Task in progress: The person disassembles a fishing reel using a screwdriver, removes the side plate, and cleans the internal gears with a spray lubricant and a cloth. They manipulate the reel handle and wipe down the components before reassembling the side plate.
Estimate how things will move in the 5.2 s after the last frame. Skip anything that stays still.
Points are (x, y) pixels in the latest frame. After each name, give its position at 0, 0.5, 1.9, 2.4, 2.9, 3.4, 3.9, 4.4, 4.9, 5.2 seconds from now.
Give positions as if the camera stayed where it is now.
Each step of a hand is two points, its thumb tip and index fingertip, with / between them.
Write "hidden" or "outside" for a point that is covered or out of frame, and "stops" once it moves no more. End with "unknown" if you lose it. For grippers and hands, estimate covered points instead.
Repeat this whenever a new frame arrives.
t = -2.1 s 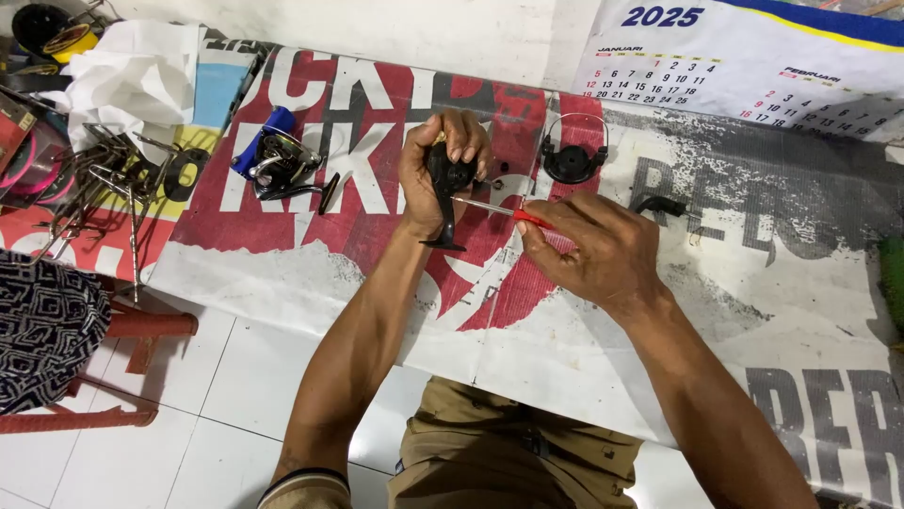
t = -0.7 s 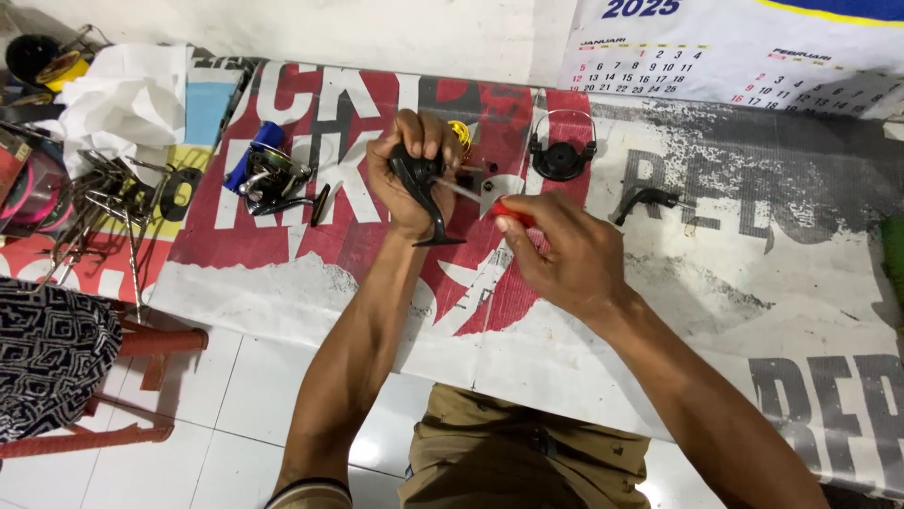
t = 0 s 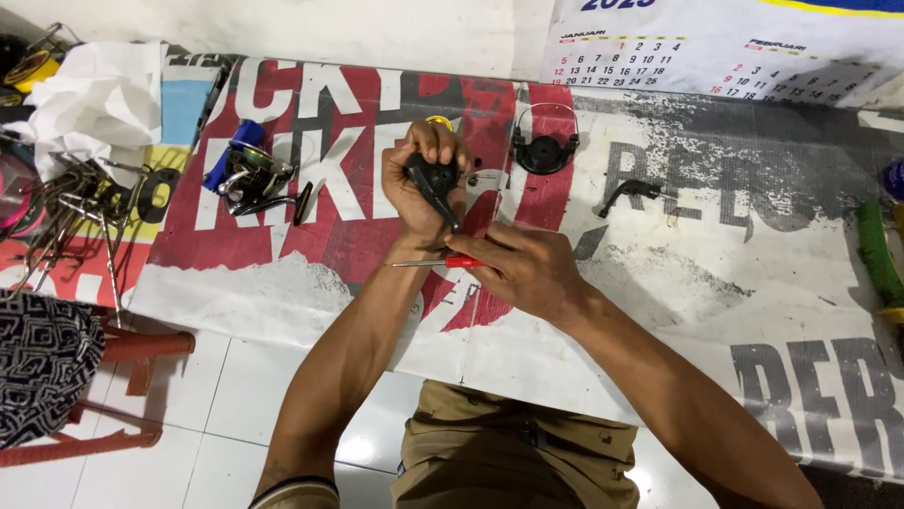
black fishing reel body: (431, 178) (434, 177) (453, 143) (445, 141) (460, 159) (449, 152) (517, 159) (504, 152) stops
red-handled screwdriver: (455, 262) (450, 275) (500, 262) (549, 194) (528, 182) (535, 171) (512, 213) (498, 233) (507, 220) (509, 224)
small stained beige cloth wad: hidden hidden hidden hidden (493, 182) (486, 183) (503, 163) (501, 163) (518, 175) (518, 174)
left hand: (406, 149)/(425, 160) (409, 142)/(428, 152) (406, 118)/(482, 102) (399, 117)/(472, 103) (411, 132)/(491, 116) (394, 131)/(486, 116) (481, 146)/(530, 122) (461, 159)/(505, 114) (449, 155)/(492, 109) (456, 159)/(492, 106)
right hand: (464, 253)/(448, 242) (466, 250)/(443, 244) (480, 235)/(486, 204) (520, 183)/(504, 177) (492, 185)/(494, 175) (506, 185)/(510, 184) (515, 194)/(513, 176) (510, 200)/(505, 188) (521, 192)/(522, 147) (525, 194)/(522, 169)

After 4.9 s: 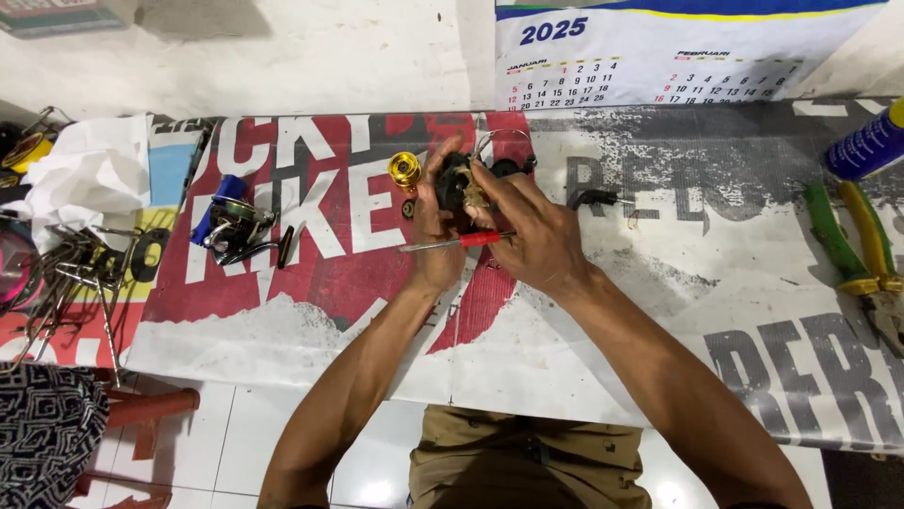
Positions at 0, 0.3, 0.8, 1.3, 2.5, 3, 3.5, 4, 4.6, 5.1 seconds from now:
black fishing reel body: (455, 185) (455, 182) (421, 173) (435, 188) (423, 192) (423, 188) (404, 188) (399, 211) (406, 211) (410, 212)
red-handled screwdriver: (472, 239) (473, 242) (473, 248) (494, 195) (506, 190) (508, 158) (487, 230) (483, 275) (497, 281) (481, 301)
small stained beige cloth wad: (476, 197) (474, 196) (466, 187) (471, 204) (432, 222) (428, 215) (418, 208) (422, 232) hidden hidden
left hand: (410, 186)/(446, 140) (414, 189)/(444, 138) (369, 181)/(420, 126) (388, 167)/(443, 144) (394, 170)/(445, 148) (391, 163)/(429, 162) (383, 171)/(409, 167) (367, 204)/(401, 175) (362, 195)/(426, 169) (381, 184)/(428, 174)
right hand: (482, 212)/(475, 171) (484, 214)/(476, 191) (480, 214)/(469, 204) (471, 213)/(476, 197) (477, 204)/(487, 201) (509, 164)/(494, 169) (500, 245)/(482, 224) (493, 291)/(473, 268) (504, 293)/(483, 271) (484, 308)/(466, 289)

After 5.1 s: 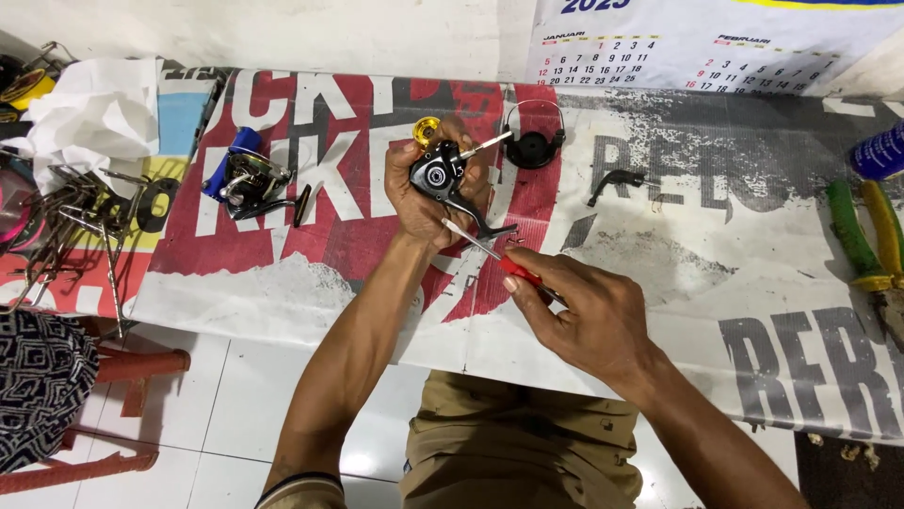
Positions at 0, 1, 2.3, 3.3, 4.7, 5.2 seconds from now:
black fishing reel body: (438, 174) (472, 194) (481, 198) (489, 199) (478, 202) (484, 194)
red-handled screwdriver: (511, 266) (523, 172) (533, 196) (542, 196) (545, 201) (581, 164)
left hand: (412, 142)/(460, 136) (457, 156)/(499, 163) (470, 184)/(493, 179) (478, 187)/(507, 182) (455, 168)/(500, 191) (459, 174)/(500, 169)
right hand: (513, 274)/(498, 253) (522, 187)/(521, 191) (517, 209)/(520, 200) (531, 201)/(537, 209) (522, 211)/(519, 206) (551, 173)/(555, 154)

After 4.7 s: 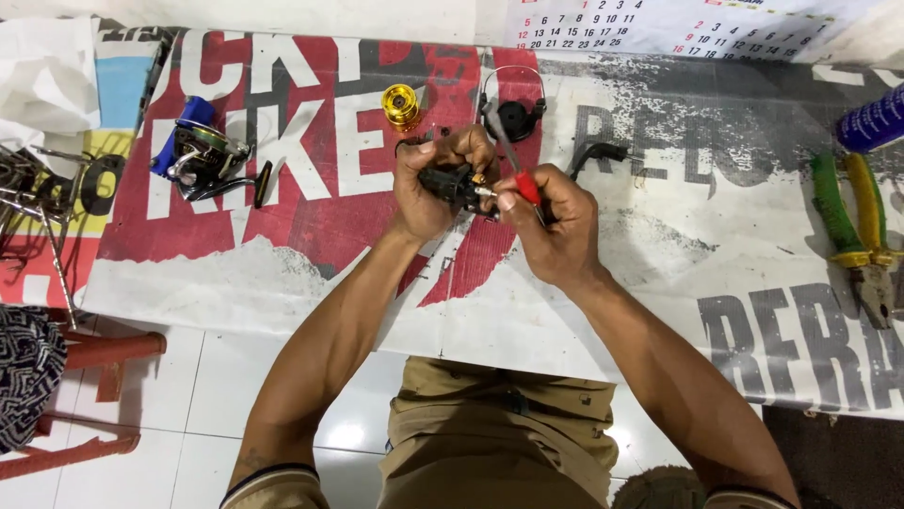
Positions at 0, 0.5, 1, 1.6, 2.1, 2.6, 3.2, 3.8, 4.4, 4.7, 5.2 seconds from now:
black fishing reel body: (452, 184) (459, 174) (466, 180) (475, 183) (502, 171) (483, 182) (413, 143) (405, 144) (404, 149) (406, 155) (426, 161)
red-handled screwdriver: (524, 182) (563, 142) (552, 147) (548, 144) (560, 114) (466, 94) (497, 163) (484, 217) (463, 204) (452, 203) (459, 201)
left hand: (427, 146)/(477, 171) (431, 153)/(476, 147) (432, 162)/(482, 149) (448, 173)/(487, 149) (493, 172)/(511, 146) (430, 119)/(498, 157) (350, 117)/(414, 121) (342, 132)/(399, 126) (340, 122)/(402, 135) (368, 120)/(398, 137) (407, 132)/(408, 131)
right hand: (499, 194)/(497, 187) (530, 151)/(534, 131) (524, 153)/(527, 138) (523, 152)/(528, 131) (537, 128)/(538, 96) (464, 118)/(445, 92) (503, 182)/(483, 161) (484, 227)/(472, 196) (481, 230)/(460, 192) (480, 243)/(453, 203) (472, 214)/(452, 164)

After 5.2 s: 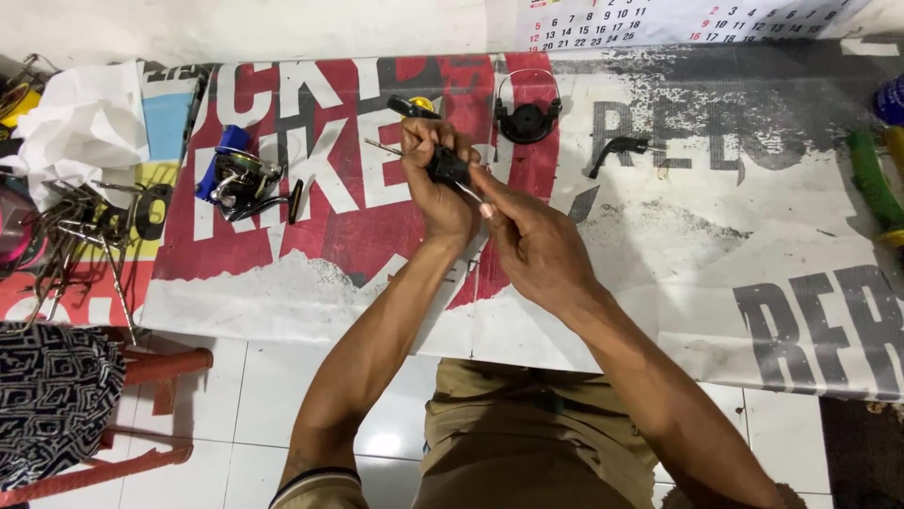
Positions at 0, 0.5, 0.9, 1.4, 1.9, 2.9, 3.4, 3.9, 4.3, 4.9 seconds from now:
black fishing reel body: (446, 165) (443, 160) (444, 158) (445, 157) (441, 163) (448, 128) (455, 115) (466, 123) (488, 127) (485, 141)
red-handled screwdriver: (480, 201) (477, 194) (474, 188) (471, 182) (468, 180) (501, 152) (500, 148) hidden hidden hidden
left hand: (427, 139)/(428, 138) (427, 140)/(427, 140) (426, 137)/(423, 141) (418, 134)/(426, 133) (416, 149)/(426, 140) (400, 99)/(436, 99) (413, 73)/(454, 86) (426, 88)/(464, 95) (451, 83)/(487, 82) (453, 108)/(471, 119)
right hand: (494, 213)/(471, 166) (487, 208)/(462, 166) (491, 203)/(463, 162) (489, 197)/(471, 152) (482, 195)/(467, 157) (515, 158)/(489, 114) (526, 157)/(503, 115) (531, 176)/(503, 139) (560, 161)/(520, 137) (549, 176)/(527, 138)

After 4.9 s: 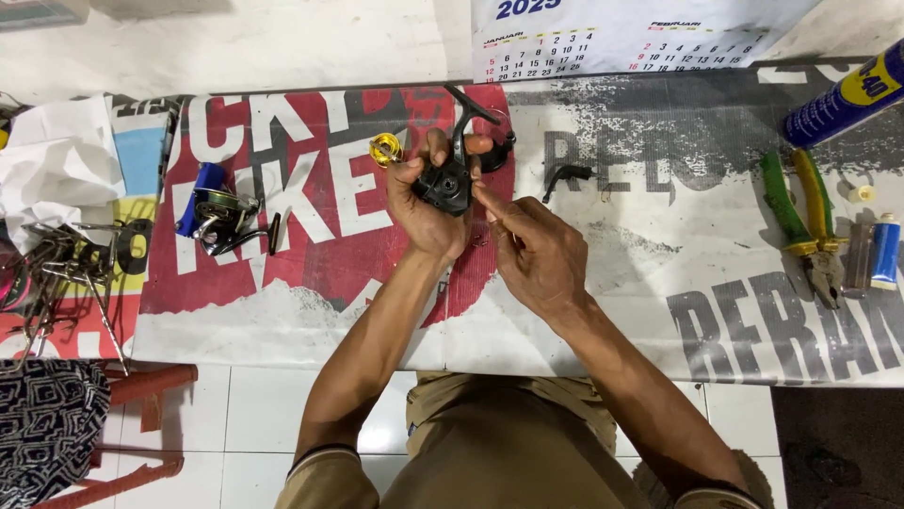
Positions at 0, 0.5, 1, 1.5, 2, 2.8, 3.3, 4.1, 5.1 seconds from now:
black fishing reel body: (445, 185) (449, 195) (457, 200) (462, 199) (458, 191) (451, 181) (448, 182) (462, 190) (463, 193)
red-handled screwdriver: hidden hidden hidden (527, 224) (532, 223) (478, 355) (521, 227) (556, 229) (507, 198)
left hand: (414, 160)/(432, 166) (422, 173)/(435, 176) (431, 168)/(450, 169) (441, 175)/(457, 176) (437, 168)/(450, 167) (422, 161)/(441, 160) (419, 161)/(438, 161) (440, 169)/(454, 167) (414, 160)/(472, 142)
right hand: (501, 217)/(479, 188) (495, 215)/(480, 199) (493, 216)/(484, 202) (484, 214)/(497, 197) (494, 220)/(505, 198) (478, 363)/(459, 357) (535, 242)/(513, 227) (512, 232)/(517, 202) (459, 211)/(465, 160)

